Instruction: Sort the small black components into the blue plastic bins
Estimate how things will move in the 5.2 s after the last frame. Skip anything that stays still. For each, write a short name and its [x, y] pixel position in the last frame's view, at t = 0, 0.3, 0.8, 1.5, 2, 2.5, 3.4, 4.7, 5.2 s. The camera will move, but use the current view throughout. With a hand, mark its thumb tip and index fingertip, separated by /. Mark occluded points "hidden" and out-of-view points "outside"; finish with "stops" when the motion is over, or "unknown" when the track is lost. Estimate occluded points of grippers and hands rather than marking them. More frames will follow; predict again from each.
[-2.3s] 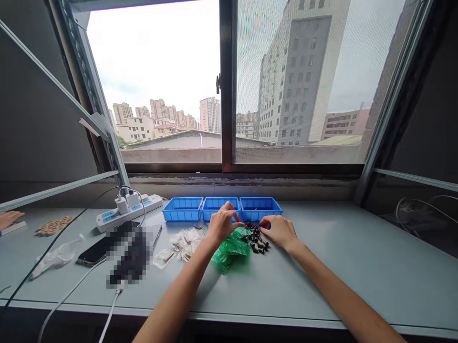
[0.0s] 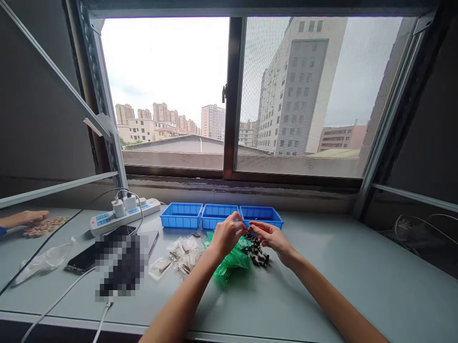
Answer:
small black component: [249, 227] [249, 226] [250, 230] [249, 230] [263, 221] [264, 221] hidden hidden hidden
right hand: [249, 227]/[247, 225] [249, 228]/[248, 223] [249, 230]/[247, 227] [248, 229]/[247, 225] [261, 220]/[262, 222] [263, 221]/[263, 213] [263, 238]/[256, 237] stops

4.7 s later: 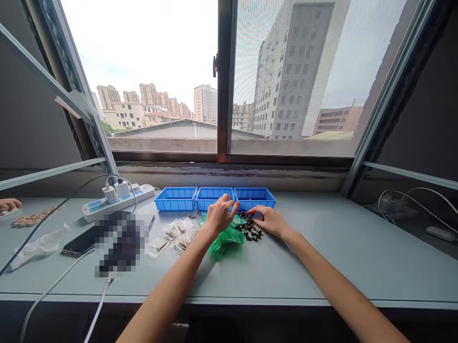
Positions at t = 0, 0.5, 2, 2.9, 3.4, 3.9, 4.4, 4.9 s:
small black component: hidden hidden [255, 219] [246, 208] [246, 207] [259, 201] [254, 199] hidden
left hand: [237, 203]/[234, 211] [236, 202]/[233, 212] [244, 218]/[240, 218] [242, 209]/[245, 207] [246, 210]/[243, 208] [235, 207]/[237, 210] stops
right hand: [254, 219]/[246, 216] [254, 220]/[249, 218] [257, 220]/[254, 221] [245, 210]/[244, 205] [245, 208]/[242, 206] [257, 198]/[255, 201] [254, 203]/[253, 195] [255, 240]/[247, 219]

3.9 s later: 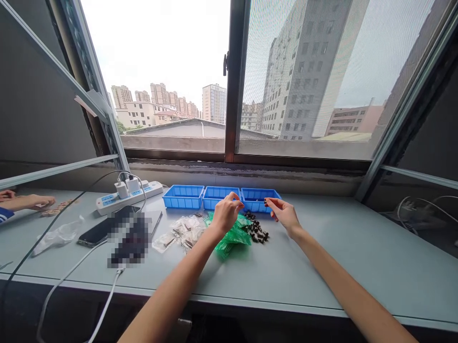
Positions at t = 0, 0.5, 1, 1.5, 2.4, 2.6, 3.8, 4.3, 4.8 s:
small black component: hidden hidden hidden hidden hidden [259, 224] [272, 198] [269, 202] hidden
right hand: [264, 199]/[262, 201] [262, 203]/[260, 195] [261, 241]/[253, 219] [261, 231]/[256, 223] [260, 230]/[256, 221] [259, 231]/[255, 221] [273, 201]/[269, 198] [270, 204]/[267, 202] [267, 209]/[264, 203]

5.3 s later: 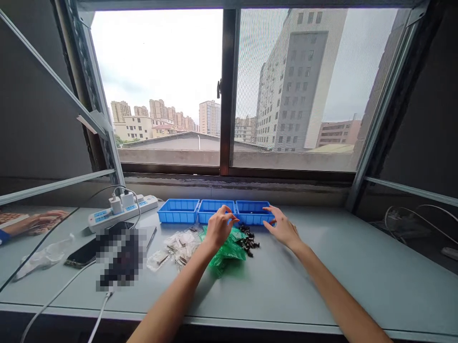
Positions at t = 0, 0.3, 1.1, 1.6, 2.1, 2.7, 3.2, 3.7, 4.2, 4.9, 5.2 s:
small black component: hidden [249, 233] [250, 222] [247, 220] [249, 220] [265, 211] [266, 208] hidden hidden hidden hidden
left hand: [236, 219]/[235, 223] [244, 228]/[240, 229] [248, 233]/[248, 225] [244, 222]/[246, 220] [247, 227]/[246, 223] [237, 218]/[238, 221] [237, 219]/[237, 222] [241, 220]/[236, 225] [242, 220]/[238, 224] [237, 222]/[235, 224] [240, 223]/[240, 226]
right hand: [264, 220]/[261, 211] [251, 237]/[249, 231] [249, 225]/[248, 220] [247, 222]/[244, 218] [248, 221]/[245, 218] [263, 209]/[261, 212] [263, 205]/[263, 208] [250, 232]/[253, 235] [252, 235]/[249, 239] [250, 237]/[250, 238] [248, 234]/[248, 231]

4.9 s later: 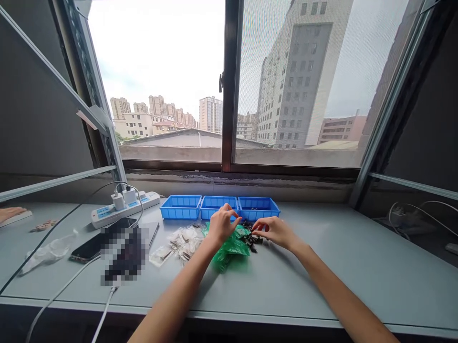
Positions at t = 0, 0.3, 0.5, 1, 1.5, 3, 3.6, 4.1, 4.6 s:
small black component: hidden hidden hidden hidden [255, 228] [252, 223] [251, 218] [251, 221] [269, 209]
left hand: [240, 218]/[238, 220] [243, 218]/[243, 222] [243, 220]/[241, 223] [241, 218]/[239, 223] [240, 222]/[239, 223] [251, 229]/[248, 226] [249, 224]/[248, 221] [245, 220]/[246, 214] [243, 219]/[244, 222]
right hand: [253, 232]/[253, 233] [251, 229]/[251, 226] [251, 232]/[249, 227] [257, 232]/[251, 228] [257, 231]/[255, 230] [251, 222]/[249, 216] [249, 221]/[248, 215] [251, 221]/[251, 217] [265, 208]/[268, 207]

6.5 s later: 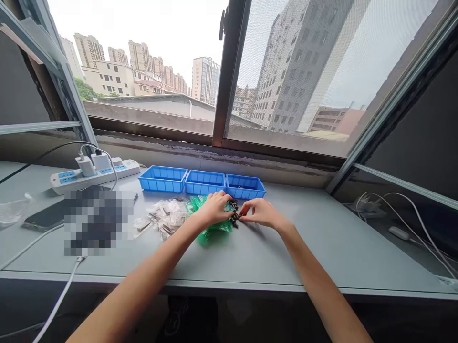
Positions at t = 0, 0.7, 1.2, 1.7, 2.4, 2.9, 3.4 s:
small black component: hidden hidden hidden hidden hidden [240, 210] [235, 197]
left hand: [232, 213]/[232, 202] [223, 204]/[228, 197] [230, 213]/[229, 206] [217, 208]/[226, 205] [220, 208]/[219, 206] [235, 209]/[232, 210] [234, 204]/[233, 202]
right hand: [241, 219]/[240, 219] [242, 219]/[239, 217] [237, 218]/[233, 212] [234, 215]/[229, 213] [245, 212]/[241, 210] [241, 213]/[239, 212] [235, 198]/[233, 196]

